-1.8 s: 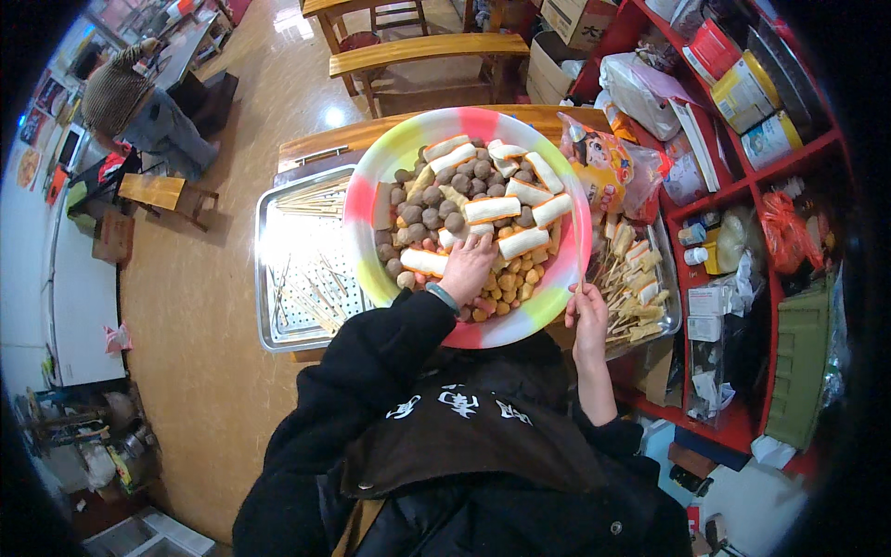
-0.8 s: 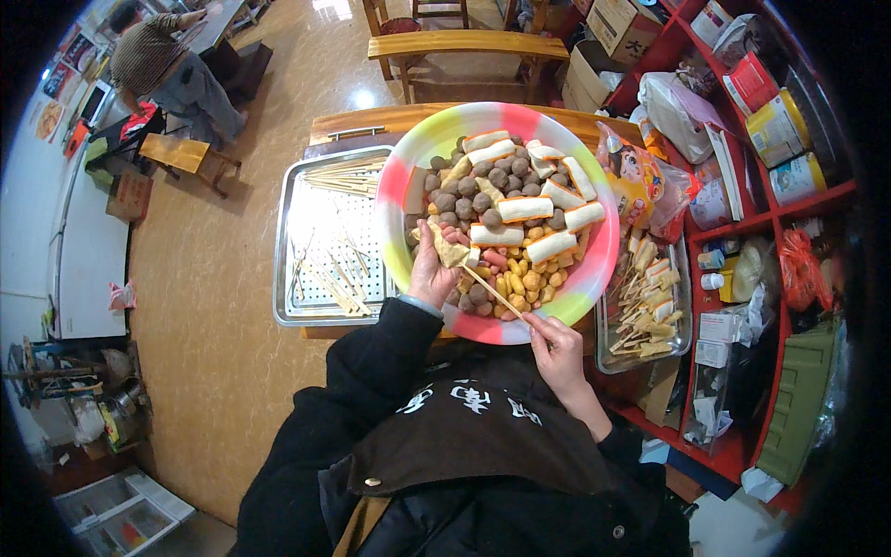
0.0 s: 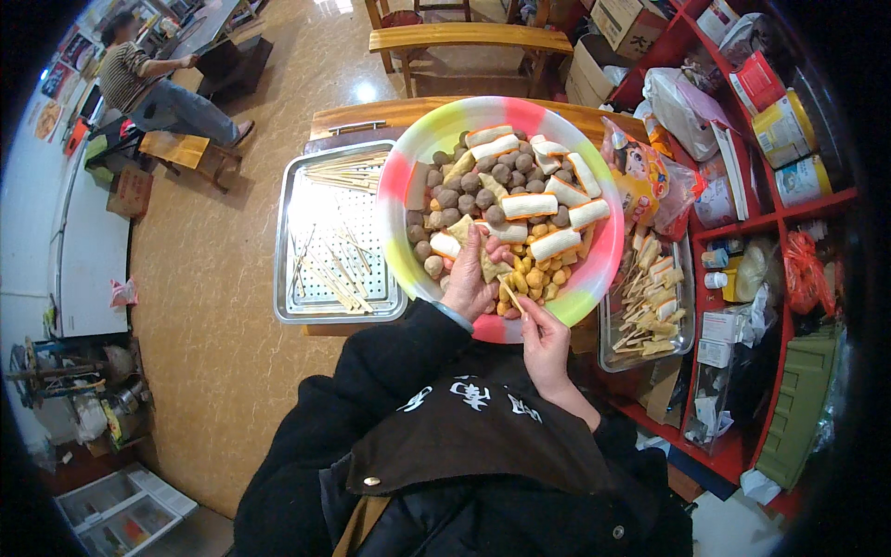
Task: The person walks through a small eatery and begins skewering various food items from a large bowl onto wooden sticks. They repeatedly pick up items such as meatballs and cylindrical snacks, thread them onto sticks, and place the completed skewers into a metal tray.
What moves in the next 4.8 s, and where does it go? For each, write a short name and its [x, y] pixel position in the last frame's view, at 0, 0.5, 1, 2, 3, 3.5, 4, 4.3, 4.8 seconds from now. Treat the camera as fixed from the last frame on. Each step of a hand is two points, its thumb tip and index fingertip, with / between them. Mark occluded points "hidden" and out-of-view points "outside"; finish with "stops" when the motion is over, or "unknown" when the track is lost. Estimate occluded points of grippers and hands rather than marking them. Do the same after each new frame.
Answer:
wooden skewer: hidden hidden hidden hidden [376, 287] [426, 226] [546, 255] [575, 252] [523, 260]
wooden skewer: hidden hidden hidden hidden [383, 291] [429, 222] [574, 261] [595, 261] [559, 275]
left hand: [467, 226]/[484, 234] [487, 238]/[505, 245] [430, 258]/[437, 254] [355, 284]/[347, 292] [353, 270]/[354, 273] [350, 273]/[339, 268] [441, 191]/[440, 182] [464, 164]/[454, 158] [460, 176]/[461, 168]
right hand: [526, 314]/[520, 300] [524, 306]/[518, 287] [658, 279]/[660, 270] [521, 285]/[512, 276] [419, 295]/[415, 284] [445, 281]/[448, 284] [565, 302]/[558, 301] [584, 308]/[581, 304] [556, 306]/[551, 297]

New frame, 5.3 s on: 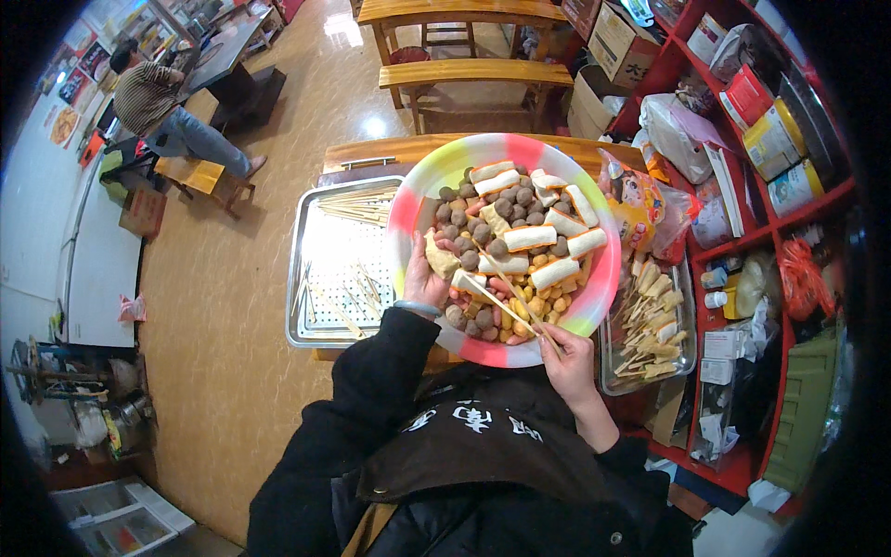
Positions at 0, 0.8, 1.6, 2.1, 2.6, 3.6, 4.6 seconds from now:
ridged yellow tofu roll: [440, 258] [463, 265] [496, 281] [550, 269] [658, 320] hidden hidden
ridged yellow tofu roll: [494, 220] [494, 220] [494, 220] [494, 220] [494, 220] [483, 224] [457, 253]
wooden skewer: [498, 304] [511, 309] [523, 317] [561, 310] hidden hidden hidden
wooden skewer: [511, 288] [518, 291] [523, 292] [577, 293] [675, 329] [535, 285] [511, 304]
left hand: [414, 232]/[434, 229] [443, 233]/[454, 228] [482, 252]/[495, 251] [489, 259]/[503, 249] [462, 269]/[467, 262] [471, 210]/[488, 201] [426, 226]/[452, 230]
right hand: [544, 338]/[538, 325] [539, 335]/[533, 322] [532, 333]/[527, 314] [572, 325]/[569, 309] [664, 333]/[667, 330] [564, 330]/[562, 312] [540, 339]/[537, 322]

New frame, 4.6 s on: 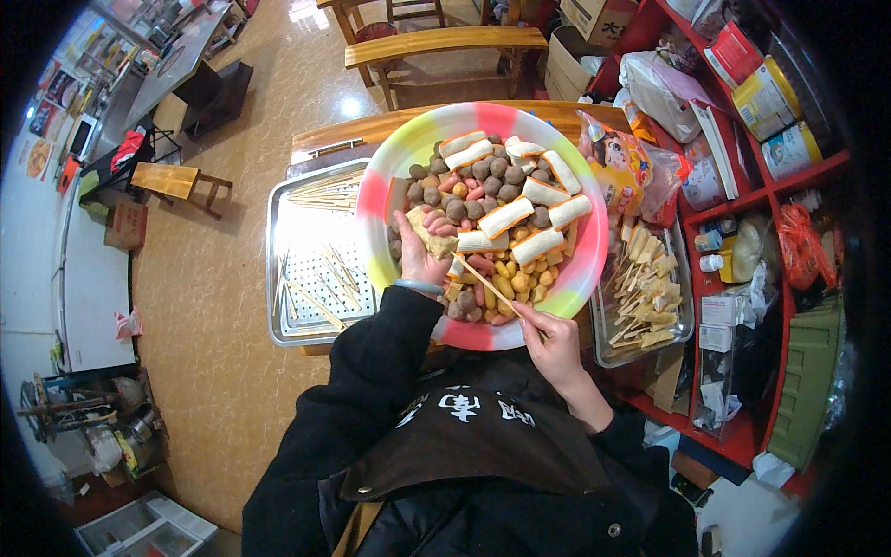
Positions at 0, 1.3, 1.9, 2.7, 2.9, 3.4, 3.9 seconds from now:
ridged yellow tofu roll: [432, 234] [482, 254] [652, 262] hidden hidden hidden hidden
wooden skewer: hidden hidden hidden hidden hidden [351, 269] [531, 257]
left hand: [395, 209]/[422, 211] [453, 227]/[486, 235] [414, 229]/[428, 215] [316, 259]/[318, 252] [331, 254]/[332, 254] [339, 264]/[337, 260] [421, 229]/[420, 221]
right hand: [524, 321]/[519, 303] [515, 312]/[507, 289] [636, 302]/[638, 293] [657, 290]/[662, 277] [643, 279]/[645, 265] [510, 299]/[506, 276] [542, 296]/[535, 281]

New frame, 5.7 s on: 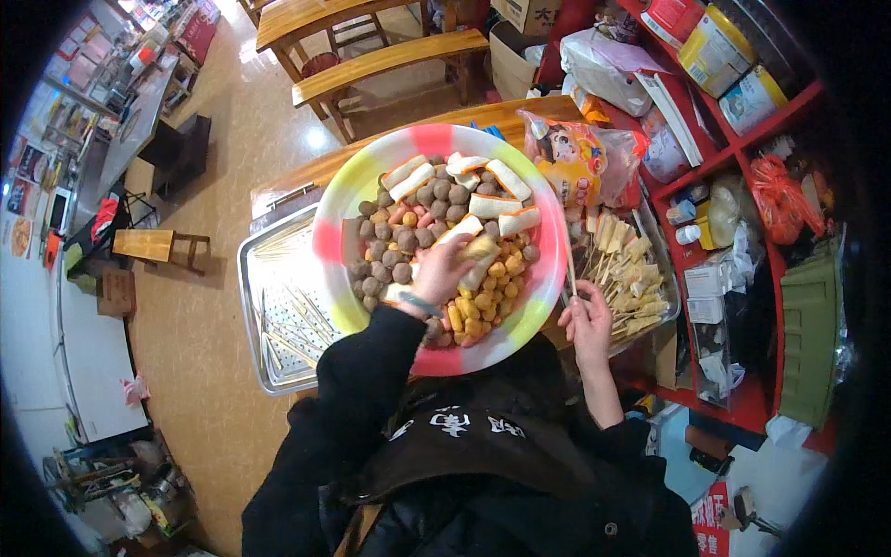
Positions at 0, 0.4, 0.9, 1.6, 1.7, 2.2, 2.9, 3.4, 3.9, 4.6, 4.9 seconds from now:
ridged yellow tofu roll: [477, 249] [390, 290] [375, 304] [377, 304] [380, 303] [413, 308] [452, 287] hidden hidden hidden hidden
wooden skewer: [571, 262] [463, 311] [420, 336] [420, 338] [420, 338] [438, 337] [480, 314] hidden hidden hidden hidden
left hand: [483, 268]/[488, 253] [376, 273]/[391, 271] [341, 285]/[363, 286] [341, 287]/[362, 288] [342, 286]/[364, 286] [381, 282]/[403, 285] [393, 288]/[425, 276] [358, 330]/[362, 323] [300, 317]/[298, 315] [311, 293]/[308, 296] [313, 300]/[316, 299]
right hand: [577, 299]/[572, 290] [496, 342]/[488, 328] [476, 364]/[461, 351] [473, 369]/[457, 355] [470, 370]/[453, 354] [462, 360]/[447, 343] [500, 332]/[494, 315] [646, 285]/[645, 279] [631, 267]/[633, 254] [548, 291]/[541, 284] [495, 307]/[485, 290]

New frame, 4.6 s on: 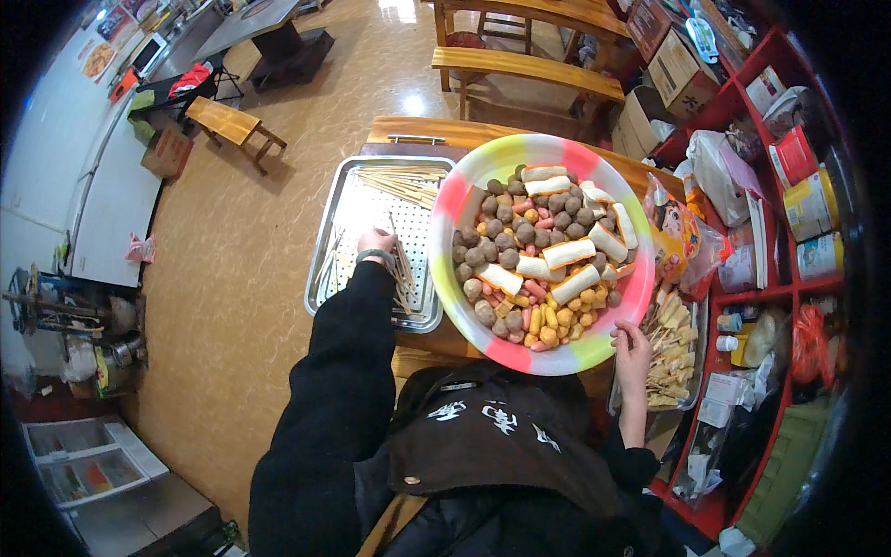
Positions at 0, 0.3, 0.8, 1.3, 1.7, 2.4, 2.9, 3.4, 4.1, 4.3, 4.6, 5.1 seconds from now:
white and orange crab stick: [501, 278] [501, 278] [501, 278] [499, 259] [496, 240] [461, 261] [463, 263] [456, 257] [486, 266] [487, 272] [502, 285] [525, 304]
wooden skewer: hidden [403, 250] [597, 339] [622, 305] [563, 325] [506, 313] [506, 312] [507, 315] [522, 317] [521, 320] [529, 326] [542, 335]
left hand: [394, 237]/[388, 239] [414, 243]/[416, 243] [505, 293]/[518, 277] [507, 276]/[507, 267] [462, 218]/[491, 219] [431, 229]/[452, 241] [430, 229]/[454, 241] [420, 223]/[448, 236] [434, 219]/[468, 217] [448, 221]/[461, 232] [472, 231]/[477, 247] [497, 248]/[504, 264]
right hand: [621, 333]/[617, 325] [592, 324]/[594, 305] [606, 346]/[603, 345] [619, 338]/[607, 346] [578, 350]/[574, 331] [550, 363]/[542, 338] [547, 362]/[540, 336] [550, 369]/[539, 341] [546, 364]/[541, 334] [543, 366]/[538, 338] [549, 365]/[541, 338] [550, 360]/[545, 335]

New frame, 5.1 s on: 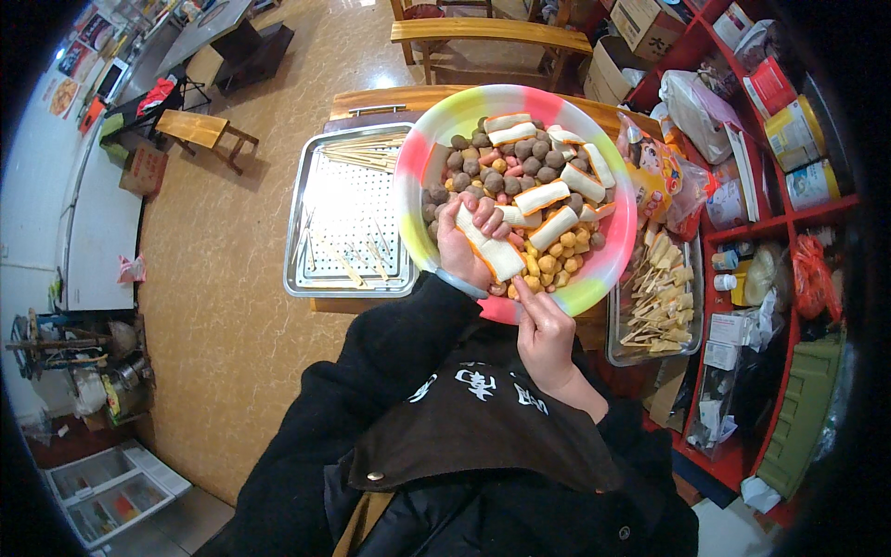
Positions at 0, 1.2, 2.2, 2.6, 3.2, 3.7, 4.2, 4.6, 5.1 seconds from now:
white and orange crab stick: [490, 245] [665, 255] hidden hidden hidden hidden hidden hidden hidden
white and orange crab stick: [542, 196] [542, 196] [542, 196] [542, 196] [542, 196] [542, 196] [534, 187] [465, 212] [440, 220]
wooden skewer: hidden hidden hidden [367, 214] [494, 264] [585, 233] [589, 232] [508, 255] [490, 264]
left hand: [458, 196]/[467, 211] [425, 211]/[436, 198] [382, 235]/[374, 241] [374, 240]/[373, 243] [497, 280]/[492, 283] [535, 208]/[533, 180] [529, 210]/[527, 187] [441, 168]/[466, 184] [413, 192]/[428, 201]
right hand: [530, 306]/[520, 279] [670, 285]/[670, 282] [644, 256]/[643, 245] [603, 247]/[598, 237] [504, 275]/[499, 266] [592, 275]/[585, 275] [593, 277]/[585, 266] [545, 305]/[539, 286] [538, 312]/[531, 298]

